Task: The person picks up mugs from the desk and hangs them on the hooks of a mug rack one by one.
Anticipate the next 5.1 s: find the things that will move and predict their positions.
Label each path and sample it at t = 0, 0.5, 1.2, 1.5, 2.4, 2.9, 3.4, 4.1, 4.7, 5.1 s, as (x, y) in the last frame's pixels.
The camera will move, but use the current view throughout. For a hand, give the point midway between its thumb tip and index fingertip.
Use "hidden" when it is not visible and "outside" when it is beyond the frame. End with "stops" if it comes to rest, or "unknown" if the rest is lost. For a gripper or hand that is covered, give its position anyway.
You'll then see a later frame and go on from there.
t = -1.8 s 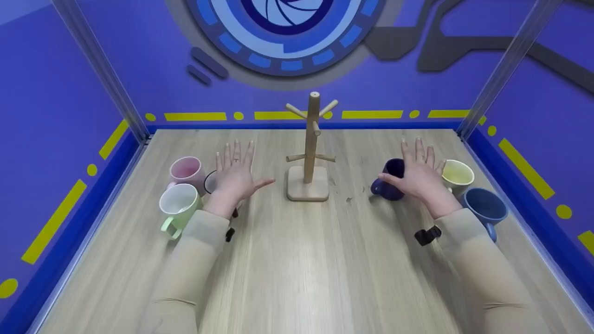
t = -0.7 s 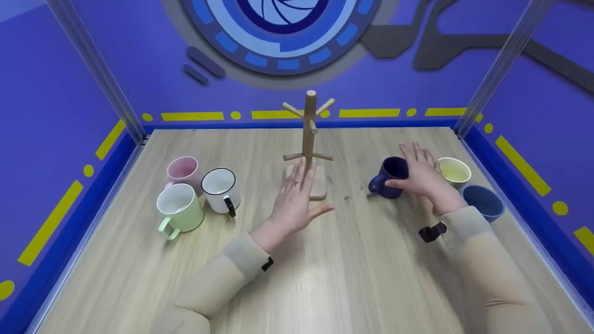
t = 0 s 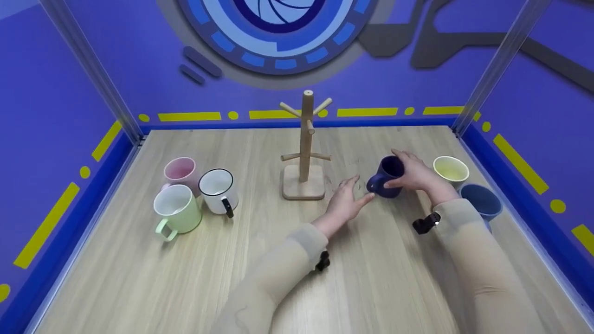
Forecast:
navy blue mug: (387, 176) (387, 177) (382, 184) (377, 187) (351, 190) (339, 182) (330, 177) (321, 176) stops
left hand: (367, 187) (373, 188) (368, 189) (364, 186) (346, 182) (330, 185) (322, 181) (314, 181) (312, 178) (290, 160)
right hand: (391, 170) (392, 170) (388, 177) (386, 179) (365, 185) (350, 176) (340, 169) (330, 170) (336, 167) (335, 160)

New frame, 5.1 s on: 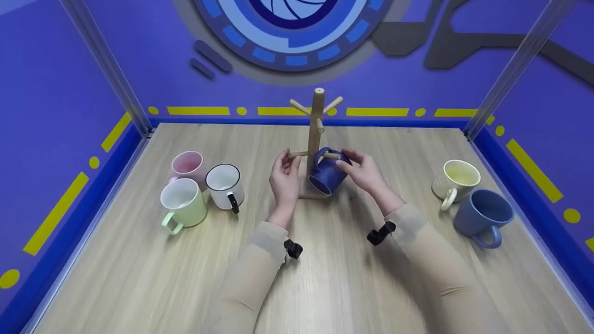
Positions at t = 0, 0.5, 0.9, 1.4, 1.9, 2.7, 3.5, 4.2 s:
navy blue mug: (328, 173) (328, 173) (329, 177) (321, 185) (318, 185) (327, 185) (302, 180) (297, 172)
left hand: (298, 158) (296, 156) (298, 151) (304, 144) (304, 142) (327, 171) (304, 158) (301, 149)
right hand: (343, 159) (339, 160) (338, 165) (328, 173) (328, 169) (349, 147) (344, 166) (332, 173)

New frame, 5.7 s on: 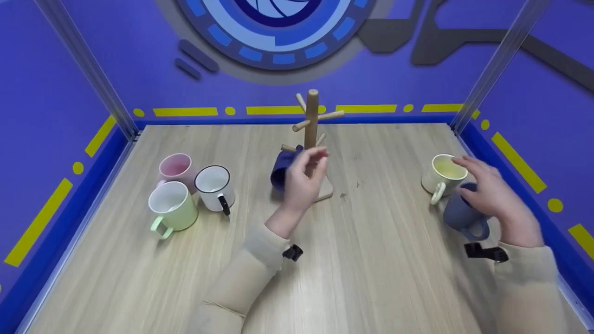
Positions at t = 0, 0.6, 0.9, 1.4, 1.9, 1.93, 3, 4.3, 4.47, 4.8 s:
light blue mug: (463, 212) (463, 212) (463, 212) (468, 213) (456, 215) (455, 215) (407, 200) (345, 189) (337, 188) (327, 184)
left hand: (330, 158) (386, 198) (407, 208) (436, 224) (438, 229) (437, 229) (404, 193) (335, 192) (328, 192) (318, 192)
right hand: (456, 177) (489, 197) (485, 203) (475, 213) (466, 211) (465, 211) (423, 193) (362, 186) (353, 183) (340, 179)

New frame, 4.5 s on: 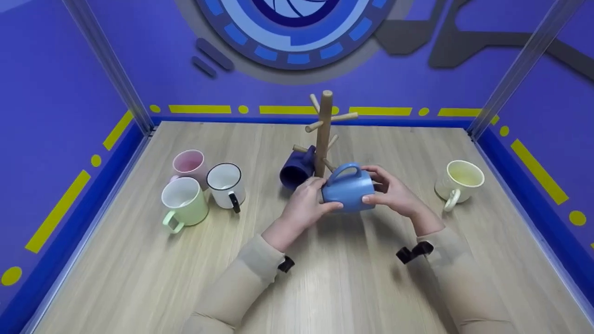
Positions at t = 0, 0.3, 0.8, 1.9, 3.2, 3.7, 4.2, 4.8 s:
navy blue mug: (297, 169) (297, 169) (297, 169) (297, 169) (306, 153) (332, 158) (339, 158) (339, 157)
light blue mug: (348, 190) (337, 186) (334, 183) (342, 184) (324, 190) (310, 186) (303, 176) (301, 173)
left hand: (338, 195) (328, 194) (323, 192) (341, 171) (320, 173) (306, 164) (304, 154) (304, 151)
right hand: (364, 187) (351, 182) (344, 177) (340, 140) (350, 155) (345, 171) (332, 179) (328, 179)

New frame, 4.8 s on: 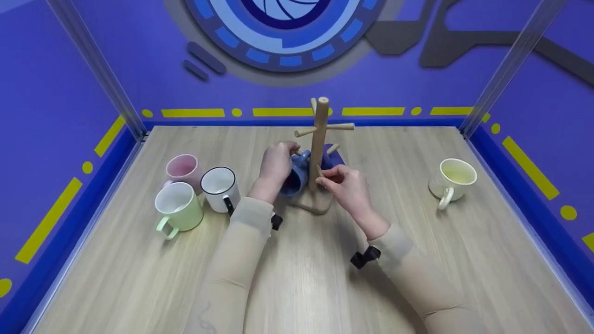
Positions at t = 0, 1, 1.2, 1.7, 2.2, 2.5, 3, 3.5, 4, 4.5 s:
cream yellow mug: (453, 179) (453, 179) (453, 179) (453, 179) (453, 179) (453, 179) (453, 179) (443, 183) (424, 185) (414, 187)
left hand: (298, 153) (303, 154) (305, 156) (330, 163) (366, 172) (384, 179) (399, 185) (411, 195) (408, 200) (404, 193)
right hand: (323, 181) (343, 182) (363, 177) (414, 166) (449, 168) (454, 175) (449, 177) (447, 182) (430, 184) (424, 187)

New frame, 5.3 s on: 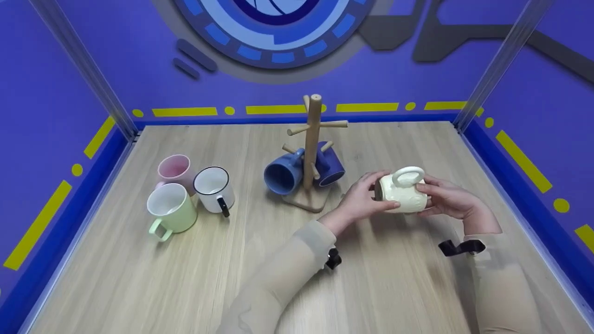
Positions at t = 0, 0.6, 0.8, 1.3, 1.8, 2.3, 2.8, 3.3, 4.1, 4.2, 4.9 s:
cream yellow mug: (402, 192) (378, 192) (364, 196) (331, 200) (325, 196) (323, 195) (321, 195) (321, 196) (315, 196) stops
left hand: (398, 192) (374, 192) (360, 197) (327, 202) (319, 202) (318, 201) (315, 199) (315, 200) (274, 200) (259, 200) (221, 205)
right hand: (414, 187) (393, 192) (379, 195) (347, 196) (339, 192) (337, 192) (335, 196) (335, 194) (320, 176) (306, 177) (247, 180)

